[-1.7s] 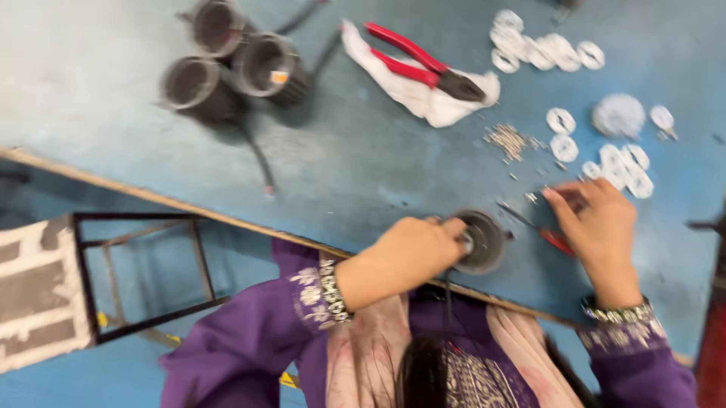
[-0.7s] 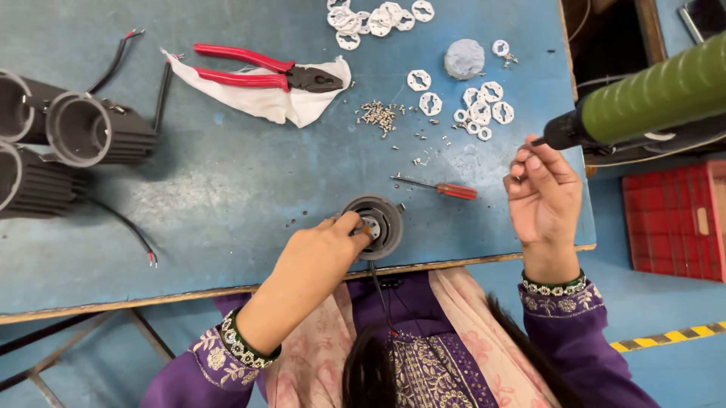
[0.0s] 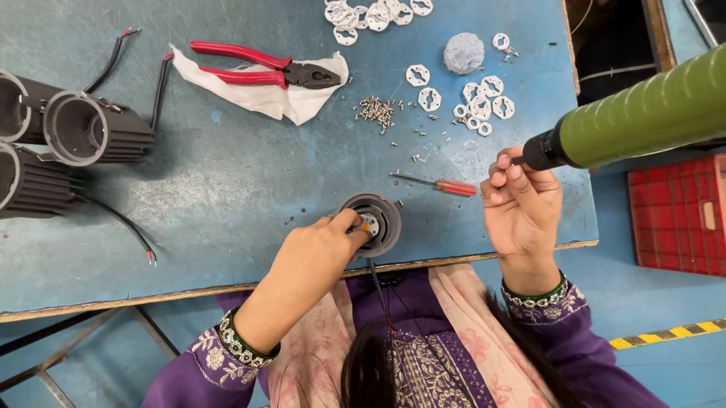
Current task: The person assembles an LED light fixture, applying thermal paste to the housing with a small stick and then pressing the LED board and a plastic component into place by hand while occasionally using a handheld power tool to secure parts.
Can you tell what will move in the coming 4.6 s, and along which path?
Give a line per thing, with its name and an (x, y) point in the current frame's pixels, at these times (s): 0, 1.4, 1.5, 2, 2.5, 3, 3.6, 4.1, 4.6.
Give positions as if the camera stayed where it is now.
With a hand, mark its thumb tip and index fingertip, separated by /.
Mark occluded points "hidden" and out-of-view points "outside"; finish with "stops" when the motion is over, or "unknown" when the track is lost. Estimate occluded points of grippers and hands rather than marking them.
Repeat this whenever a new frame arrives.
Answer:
green electric screwdriver: (630, 119) (625, 131) (620, 128) (615, 128) (617, 119) (612, 119) (613, 118) (562, 190) (499, 224)
right hand: (514, 170)/(516, 155) (514, 177)/(511, 164) (506, 176)/(505, 164) (502, 177)/(506, 164) (515, 164)/(524, 153) (512, 165)/(517, 156) (604, 165)/(596, 144) (596, 227)/(601, 217) (604, 271)/(491, 195)

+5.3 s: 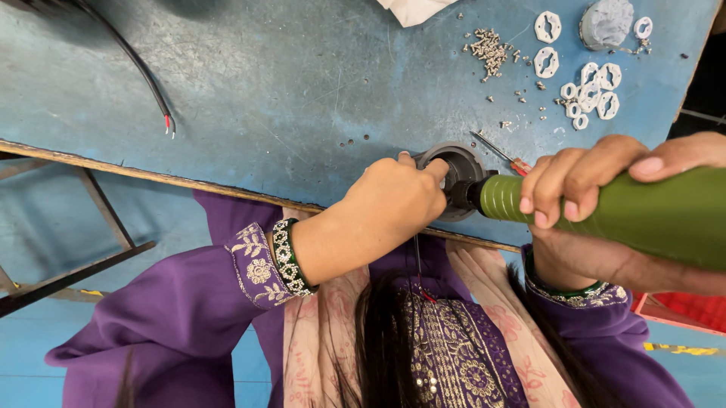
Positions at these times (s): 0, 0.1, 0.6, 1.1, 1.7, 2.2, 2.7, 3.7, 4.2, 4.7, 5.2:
dark grey light housing with wire: (453, 179) (452, 179) (450, 180) (450, 181) (447, 181) (453, 184) (454, 186) (442, 195) (436, 187) stops
green electric screwdriver: (613, 207) (609, 205) (602, 199) (609, 192) (646, 187) (658, 203) (662, 203) (654, 203) stops
left hand: (414, 199)/(408, 194) (414, 199)/(408, 194) (421, 195)/(417, 183) (418, 198)/(414, 189) (410, 194)/(412, 189) (401, 224)/(429, 181) (425, 243)/(448, 157) (406, 243)/(426, 178) (399, 221)/(410, 192) (416, 193)/(414, 185) (411, 181)/(410, 167)
right hand: outside/(646, 168) outside/(638, 168) outside/(604, 164) outside/(599, 165) (702, 214)/(725, 211) (698, 237)/(723, 218) (692, 257)/(721, 219) (397, 207)/(466, 136) (389, 209)/(457, 129) (391, 210)/(458, 134) (414, 218)/(435, 183)

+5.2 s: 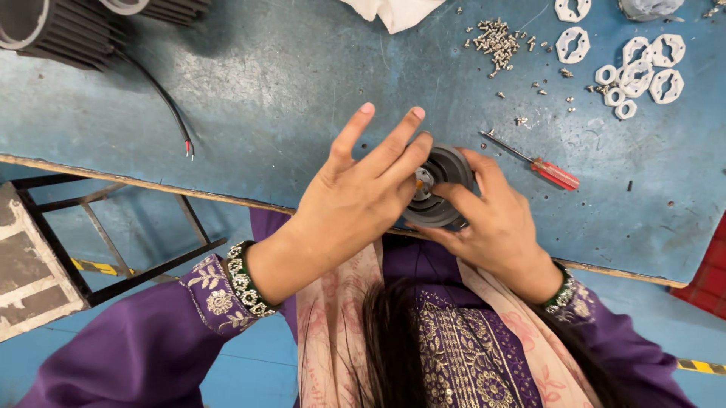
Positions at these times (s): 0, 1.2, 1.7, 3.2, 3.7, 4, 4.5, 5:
green electric screwdriver: (712, 206) (712, 206) (712, 206) (712, 206) (712, 206) (712, 206) (712, 206) outside
right hand: (419, 222)/(435, 186) (427, 233)/(435, 189) (422, 231)/(432, 187) (523, 107)/(525, 93) (567, 80)/(571, 63) (616, 66)/(622, 52) (540, 64)/(549, 56) (675, 152)/(695, 139)

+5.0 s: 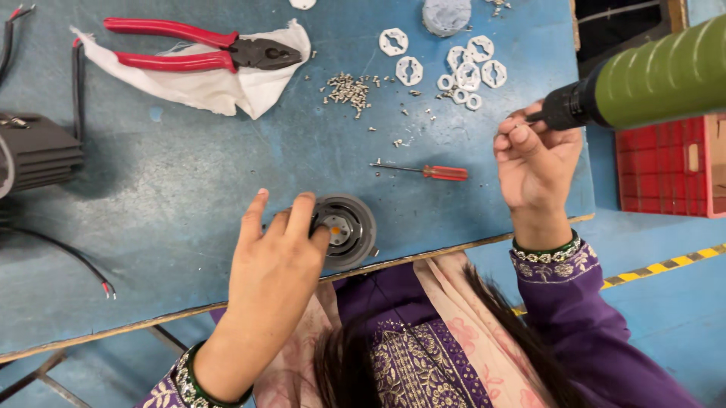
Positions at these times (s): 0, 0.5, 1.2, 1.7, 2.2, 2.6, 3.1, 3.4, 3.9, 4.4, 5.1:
dark grey light housing with wire: (341, 232) (338, 230) (342, 229) (343, 228) (344, 228) (345, 222) (349, 213) (348, 213) (348, 211) (348, 215) (345, 217)
green electric screwdriver: (641, 85) (642, 116) (654, 116) (623, 120) (619, 84) (574, 137) (444, 220) (366, 248) (355, 251) (331, 202) (312, 211)
left hand: (310, 249)/(313, 239) (305, 246)/(310, 235) (310, 245)/(313, 236) (312, 244)/(315, 237) (313, 241)/(315, 242) (314, 233)/(313, 237) (316, 228)/(314, 229) (314, 227)/(310, 233) stops
right hand: (518, 132)/(528, 117) (520, 147)/(528, 132) (540, 129)/(545, 118) (549, 147)/(563, 66) outside/(684, 58) (659, 175)/(608, 144) (499, 216)/(461, 222) (532, 305)/(350, 212) (498, 303)/(343, 199) (498, 215)/(300, 175) (505, 197)/(257, 209)

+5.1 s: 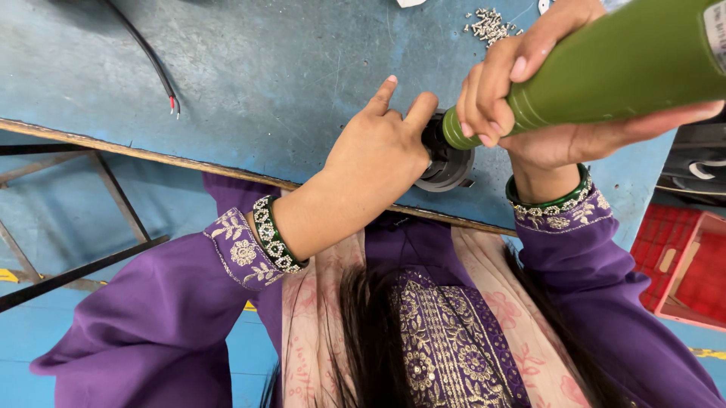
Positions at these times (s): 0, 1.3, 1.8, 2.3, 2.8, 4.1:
dark grey light housing with wire: (444, 155) (442, 149) (441, 150) (442, 150) (446, 147) (452, 177)
green electric screwdriver: (590, 74) (622, 136) (590, 107) (551, 129) (549, 160) (707, 133)
left hand: (400, 152)/(394, 152) (403, 152)/(397, 147) (405, 153)/(399, 149) (410, 153)/(403, 146) (410, 153)/(401, 150) (450, 198)/(446, 133)
right hand: outside/(516, 56) (641, 207)/(580, 142) (634, 159)/(536, 147) (564, 175)/(512, 158) (618, 174)/(506, 164) (716, 163)/(700, 101)

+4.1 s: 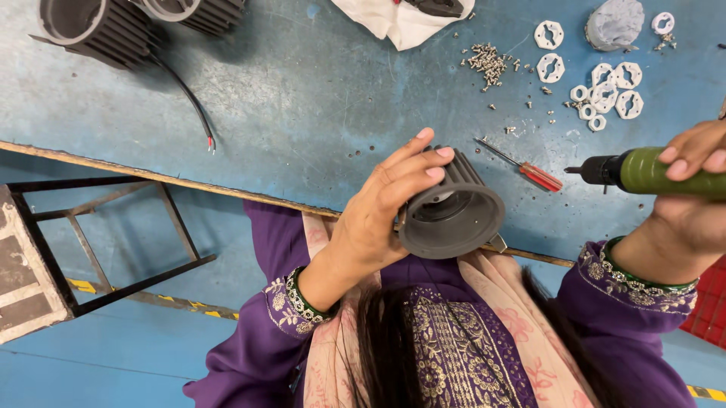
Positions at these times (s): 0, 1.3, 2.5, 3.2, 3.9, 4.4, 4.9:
dark grey light housing with wire: (447, 207) outside hidden hidden hidden hidden hidden
green electric screwdriver: (658, 172) outside stops
dark grey light housing with wire: (193, 11) (193, 11) (286, 37) (489, 236) (502, 216) stops
left hand: (451, 225)/(434, 171) outside (290, 93)/outside (447, 272)/(520, 208) (454, 254)/(524, 189) (464, 210)/(458, 206) (461, 209)/(457, 203)
right hand: outside/(716, 122) (488, 211)/(499, 199) (517, 214)/(522, 210) (478, 256)/(491, 211) (459, 245)/(516, 185) (455, 248)/(513, 203) (460, 248)/(512, 199)

